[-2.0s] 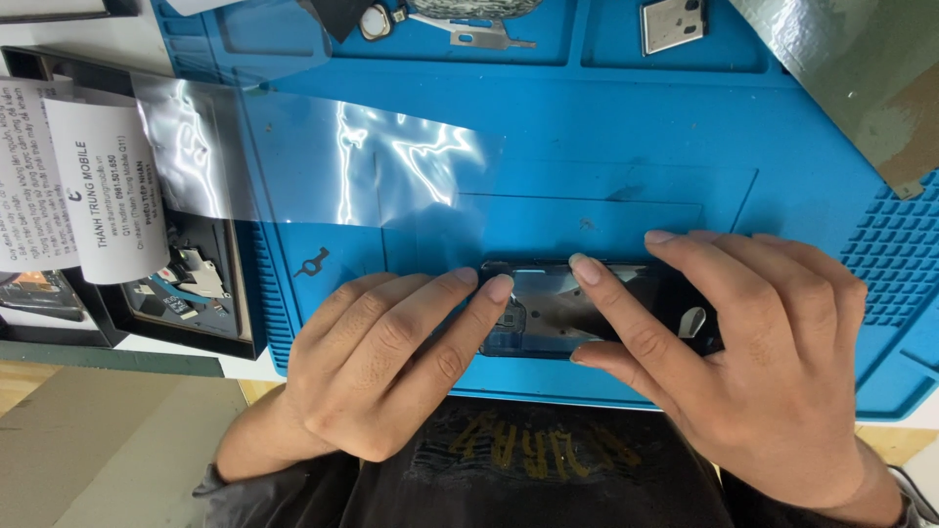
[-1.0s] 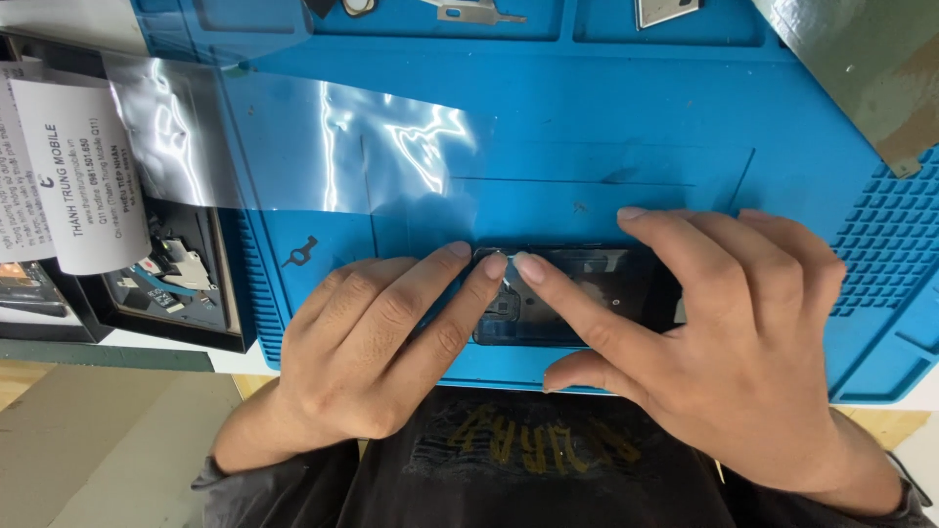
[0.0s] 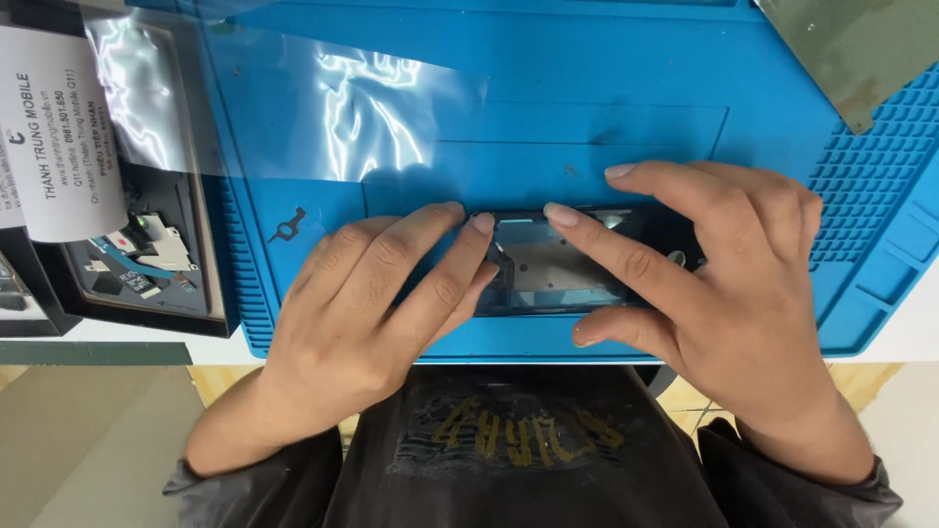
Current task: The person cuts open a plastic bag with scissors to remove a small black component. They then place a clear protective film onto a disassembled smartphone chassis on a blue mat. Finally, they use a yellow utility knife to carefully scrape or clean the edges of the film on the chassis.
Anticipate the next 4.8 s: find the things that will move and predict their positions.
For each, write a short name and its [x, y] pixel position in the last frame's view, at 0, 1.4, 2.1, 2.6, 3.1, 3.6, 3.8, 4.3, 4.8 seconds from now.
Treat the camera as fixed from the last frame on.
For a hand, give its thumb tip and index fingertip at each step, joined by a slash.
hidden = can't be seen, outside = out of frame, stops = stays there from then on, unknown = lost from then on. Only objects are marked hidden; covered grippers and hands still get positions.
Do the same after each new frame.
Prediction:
left hand: [490, 273]/[487, 228] [569, 483]/[558, 398] [452, 404]/[407, 363] [478, 421]/[463, 406] [529, 448]/[503, 431] [551, 433]/[560, 413] [565, 438]/[611, 409] [629, 458]/[731, 376] [723, 494]/[812, 373]
right hand: [576, 325]/[558, 209] [695, 412]/[681, 377] [402, 475]/[463, 360] [417, 428]/[472, 356] [664, 434]/[709, 400] outside/[852, 445] [861, 502]/[888, 428] [871, 461]/[924, 396] [908, 481]/outside

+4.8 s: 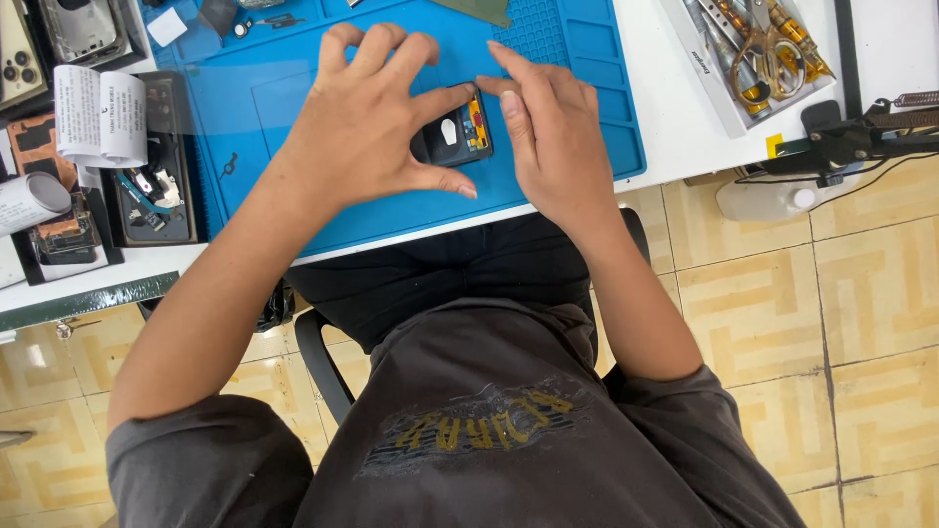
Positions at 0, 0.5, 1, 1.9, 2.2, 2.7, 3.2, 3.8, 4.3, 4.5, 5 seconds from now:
black smartphone chassis with clear film: [428, 135] [428, 135] [406, 134] [399, 113] [414, 173] [428, 207] [424, 185] [434, 172] [461, 117] [450, 128] [429, 147]
left hand: [476, 203]/[461, 86] [373, 183]/[381, 109] [295, 119]/[283, 117] [269, 247]/[191, 204] [245, 219]/[240, 183] [263, 241]/[265, 203] [307, 226]/[255, 161] [313, 219]/[309, 178] [435, 241]/[334, 124] [428, 211]/[362, 115] [382, 197]/[360, 99]
right hand: [505, 97]/[494, 48] [484, 114]/[473, 58] [448, 147]/[430, 84] [390, 191]/[342, 93] [366, 252]/[391, 164] [373, 282]/[413, 200] [419, 235]/[420, 186] [420, 236]/[433, 195] [444, 166]/[463, 153] [427, 175]/[447, 153] [498, 104]/[488, 87]

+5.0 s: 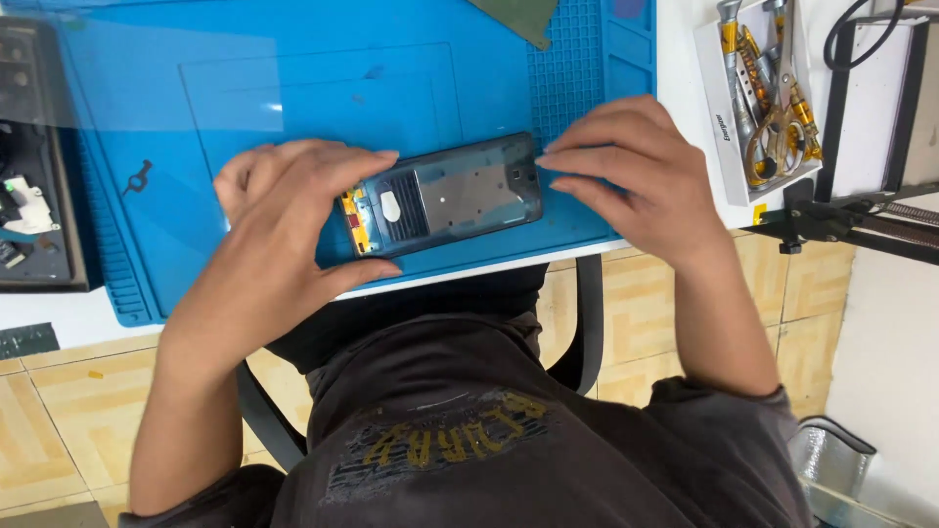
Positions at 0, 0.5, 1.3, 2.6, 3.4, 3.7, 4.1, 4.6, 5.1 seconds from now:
brass-handled scissors: [781, 114] [781, 114] [781, 114] [781, 114] [831, 153] [793, 136] [768, 124] [867, 121] hidden
left hand: [399, 278]/[392, 166] [392, 240]/[365, 147] [383, 245]/[339, 133] [426, 304]/[396, 149] [433, 286]/[413, 154] [434, 296]/[424, 167] [431, 295]/[429, 166] [465, 317]/[513, 232] [753, 233]/[820, 198]
right hand: [551, 183]/[545, 164] [527, 143]/[509, 128] [439, 158]/[413, 142] [860, 160]/[893, 120] [936, 152]/[908, 130] [889, 120]/[845, 112] [832, 176]/[828, 122] [909, 183]/[926, 141] [835, 136]/[852, 90]

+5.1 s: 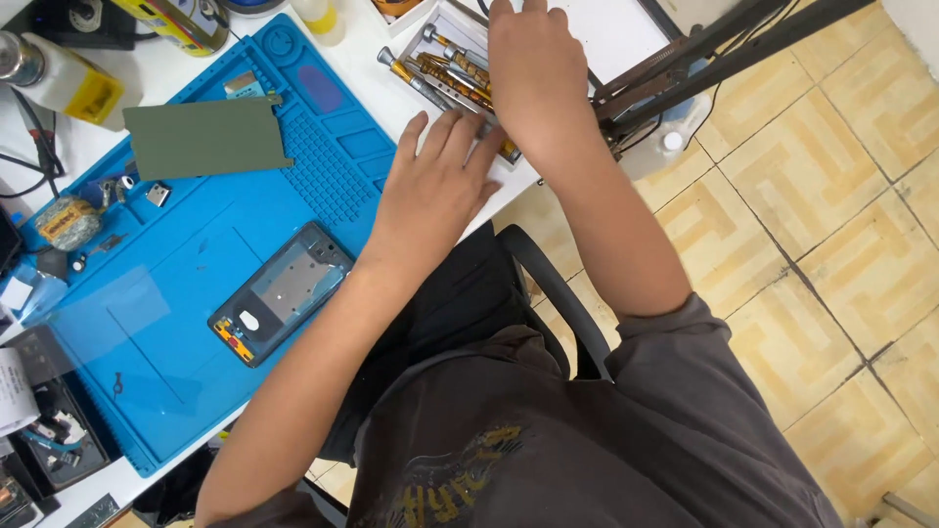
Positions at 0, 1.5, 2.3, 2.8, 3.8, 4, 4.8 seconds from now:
brass-handled scissors: hidden hidden [488, 142] [528, 160] [546, 181] [538, 172] [508, 140]
white box of hand tools: [458, 81] [426, 137] [461, 158] stops
left hand: [493, 184]/[492, 134] [464, 220]/[445, 185] [447, 240]/[447, 226] [437, 141]/[439, 116] [460, 121]/[447, 129] [447, 115]/[440, 128] [455, 153]/[461, 141]
right hand: [531, 68]/[507, 34] [453, 125]/[458, 101] [462, 129]/[458, 115] [527, 167]/[534, 125] [547, 185]/[560, 152] [538, 176]/[546, 147] [515, 144]/[514, 114]

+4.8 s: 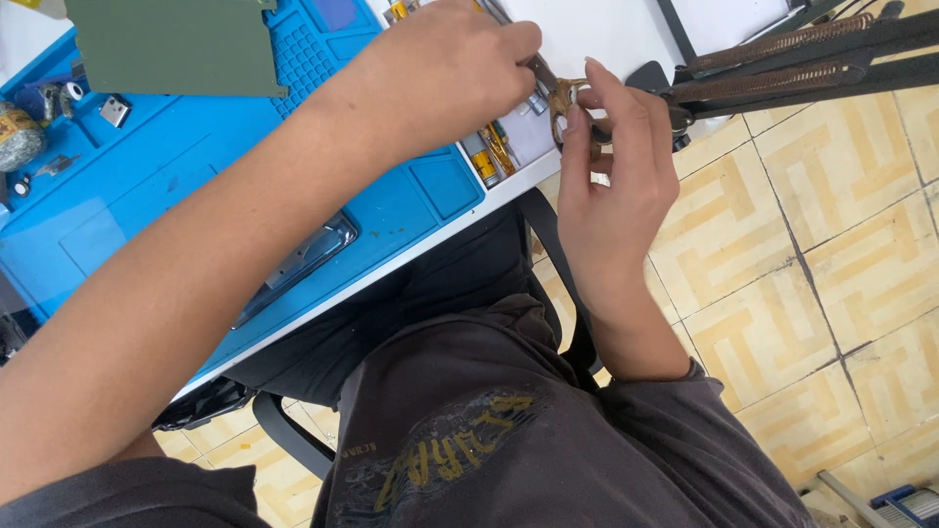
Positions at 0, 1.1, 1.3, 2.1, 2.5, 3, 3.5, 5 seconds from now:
black smartphone chassis with clear film: [293, 264] [293, 264] [293, 264] [293, 264] [293, 264] [293, 264] [293, 264] [251, 259]
brass-handled scissors: [559, 92] [554, 69] [555, 73] [530, 106] stops
yellow utility knife: hidden hidden hidden hidden [254, 402] [214, 355] [221, 345] [281, 305]
right hand: [578, 109]/[591, 69] [572, 90]/[569, 55] [563, 93]/[562, 53] [469, 245]/[450, 192] [251, 404]/[250, 386] [198, 357]/[209, 341] [206, 349]/[212, 333] [271, 312]/[258, 298]

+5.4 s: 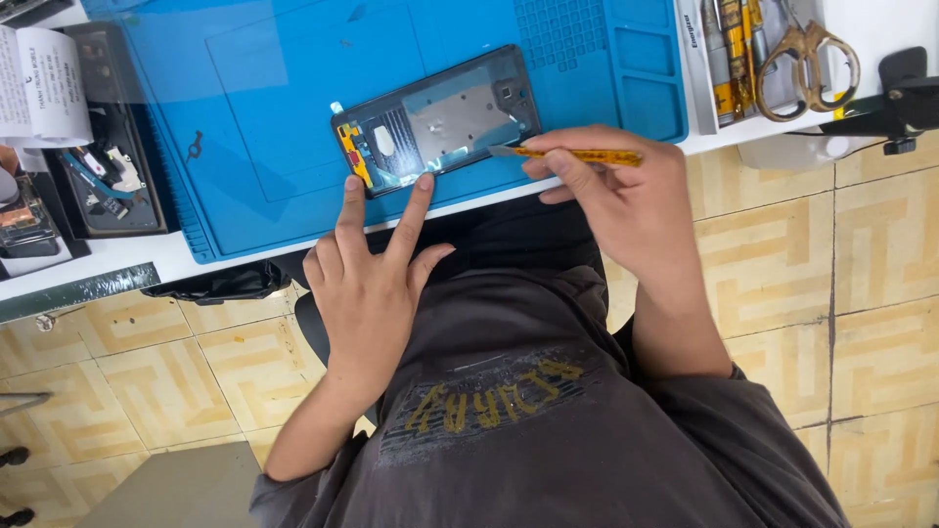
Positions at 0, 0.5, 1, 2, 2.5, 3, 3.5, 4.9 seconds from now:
yellow utility knife: [568, 154] [620, 131] [623, 124] [611, 99] [606, 101] [546, 125] [515, 135] [465, 157]
left hand: [454, 242]/[423, 180] [449, 240]/[424, 179] [440, 232]/[419, 177] [439, 226]/[419, 175] [435, 227]/[418, 179] [434, 228]/[416, 180] [390, 239]/[342, 226] [351, 231]/[346, 212]
right hand: [548, 156]/[530, 141] [602, 130]/[582, 121] [612, 104]/[582, 120] [605, 79]/[576, 94] [590, 87]/[569, 103] [532, 113]/[517, 124] [496, 127]/[485, 133] [455, 147]/[447, 148]

